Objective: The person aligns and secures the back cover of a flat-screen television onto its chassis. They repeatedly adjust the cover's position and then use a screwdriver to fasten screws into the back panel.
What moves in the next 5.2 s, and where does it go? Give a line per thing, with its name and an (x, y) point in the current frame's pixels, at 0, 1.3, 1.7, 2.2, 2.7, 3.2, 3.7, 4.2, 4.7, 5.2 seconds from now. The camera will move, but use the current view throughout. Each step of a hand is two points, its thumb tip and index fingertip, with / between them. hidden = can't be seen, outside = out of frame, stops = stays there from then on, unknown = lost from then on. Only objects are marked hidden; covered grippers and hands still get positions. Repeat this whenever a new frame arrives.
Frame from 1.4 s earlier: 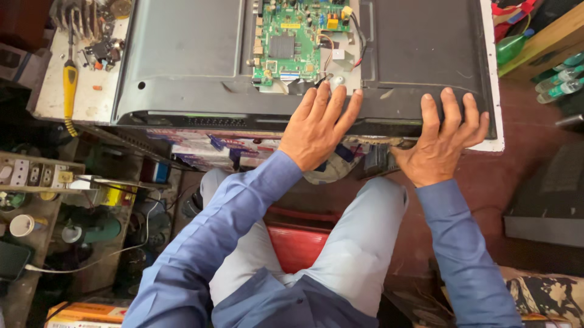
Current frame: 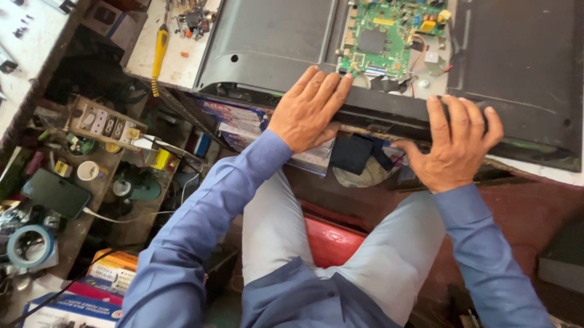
flat-screen television: (392, 68) (367, 58) (381, 66) (388, 64) (390, 64) (398, 56) (404, 58) (405, 51) (407, 54) (397, 75)
left hand: (333, 128)/(348, 73) (231, 110)/(207, 79) (305, 123)/(287, 75) (352, 128)/(364, 73) (357, 133)/(360, 74) (411, 127)/(433, 77) (408, 133)/(430, 87) (406, 135)/(424, 90) (392, 132)/(429, 81) (381, 173)/(384, 157)
right hand: (395, 142)/(431, 104) (322, 127)/(340, 91) (411, 151)/(464, 110) (420, 142)/(461, 112) (433, 149)/(462, 106) (447, 130)/(459, 92) (447, 133)/(458, 96) (448, 134)/(457, 98) (432, 145)/(458, 87) (423, 153)/(444, 104)

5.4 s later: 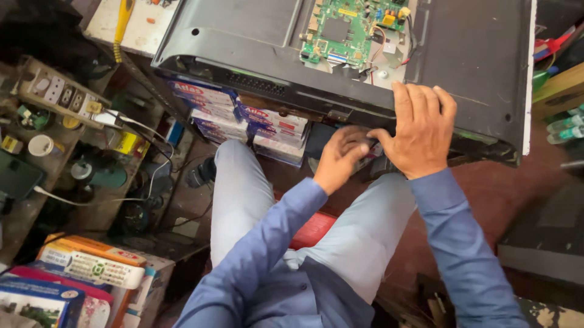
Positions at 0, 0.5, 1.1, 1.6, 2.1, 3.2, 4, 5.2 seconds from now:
flat-screen television: (351, 62) (350, 67) (351, 67) (348, 68) (353, 68) (351, 56) (359, 55) (339, 48)
left hand: (365, 147)/(362, 128) (369, 126)/(370, 119) (370, 128)/(369, 117) (368, 129)/(368, 132) (366, 130)/(368, 130) (413, 118)/(402, 121) (418, 111)/(423, 120) (198, 58)/(217, 71)
right hand: (373, 132)/(396, 81) (386, 125)/(397, 92) (389, 124)/(397, 93) (384, 125)/(391, 85) (378, 128)/(403, 91) (468, 159)/(526, 134) (487, 164)/(549, 138) (422, 148)/(453, 124)

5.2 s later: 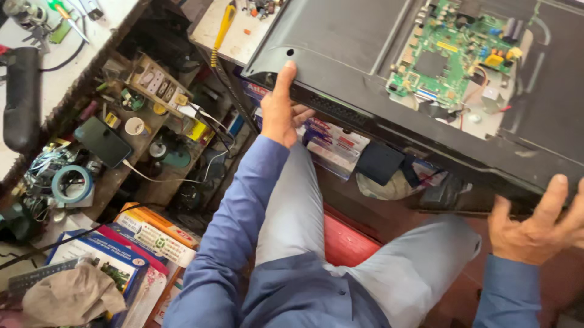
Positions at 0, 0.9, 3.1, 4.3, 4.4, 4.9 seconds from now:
flat-screen television: (433, 77) (449, 69) (515, 63) stops
left hand: (288, 67)/(299, 78) (281, 76)/(285, 83) outside outside outside outside
right hand: (503, 201)/(554, 186) (473, 187)/(520, 173) (554, 178)/(582, 168) (542, 100)/(539, 100) (535, 100)/(538, 100) (518, 84)/(518, 84)

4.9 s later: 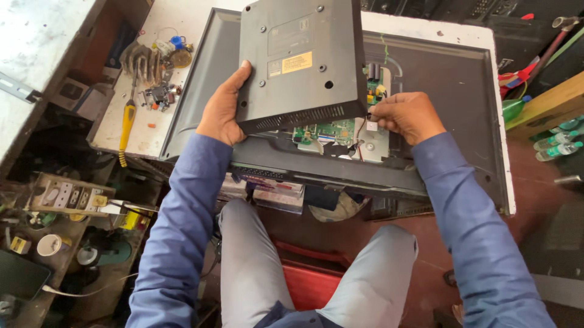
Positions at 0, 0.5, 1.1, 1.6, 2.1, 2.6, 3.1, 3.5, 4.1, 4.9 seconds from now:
black back cover with yellow label: (301, 56) (300, 57) (329, 83) (338, 93) (338, 98) (343, 102) (342, 99) (347, 104) stops
left hand: (245, 62)/(259, 69) (245, 63)/(259, 70) (278, 71)/(288, 80) (298, 85)/(296, 103) (302, 98)/(294, 101) (304, 101)/(291, 93) (304, 101)/(293, 88) (312, 108)/(305, 94) (320, 106)/(299, 87) (322, 112)/(302, 91)
right hand: (375, 109)/(376, 108) (384, 118)/(382, 117) (414, 81)/(394, 95) (377, 100)/(389, 122) (377, 111)/(390, 122) (388, 115)/(391, 112) (382, 125)/(386, 116) (411, 125)/(409, 121) (395, 144)/(404, 145) (399, 134)/(404, 137)

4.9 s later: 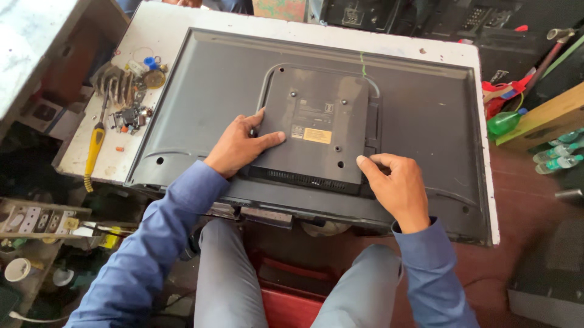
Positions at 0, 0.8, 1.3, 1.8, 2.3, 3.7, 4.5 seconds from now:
black back cover with yellow label: (313, 126) (307, 128) (310, 129) (309, 127) (307, 126) (312, 124) (320, 115)
left hand: (282, 135)/(265, 111) (261, 127)/(259, 116) (267, 131)/(261, 115) (267, 134)/(260, 115) (264, 131)/(260, 112) (270, 137)/(264, 113) (285, 135)/(266, 123)
right hand: (361, 159)/(370, 160) (355, 153)/(364, 158) (359, 162)/(362, 166) (375, 150)/(369, 155) (375, 156)/(368, 150) (359, 166)/(360, 151) (364, 147)/(375, 143)

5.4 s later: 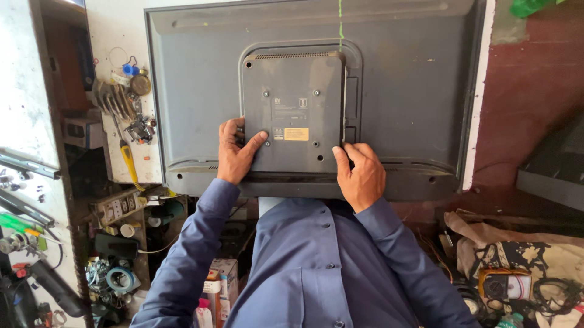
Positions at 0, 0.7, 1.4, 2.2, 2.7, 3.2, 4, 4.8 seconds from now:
black back cover with yellow label: (293, 114) (292, 114) (300, 111) (302, 114) (314, 115) (288, 118) (284, 114) (282, 112)
left hand: (265, 135)/(247, 122) (264, 132)/(247, 125) (264, 145)/(240, 122) (255, 155)/(238, 125) (268, 164)/(242, 126) (247, 147)/(232, 122) (247, 141)/(234, 121) (240, 173)/(221, 157)
right hand: (336, 148)/(343, 144) (335, 149)/(343, 146) (347, 146)/(354, 138) (348, 144)/(353, 138) (355, 142)/(357, 137) (327, 152)/(339, 144) (322, 150)/(337, 142) (341, 135)/(353, 141)

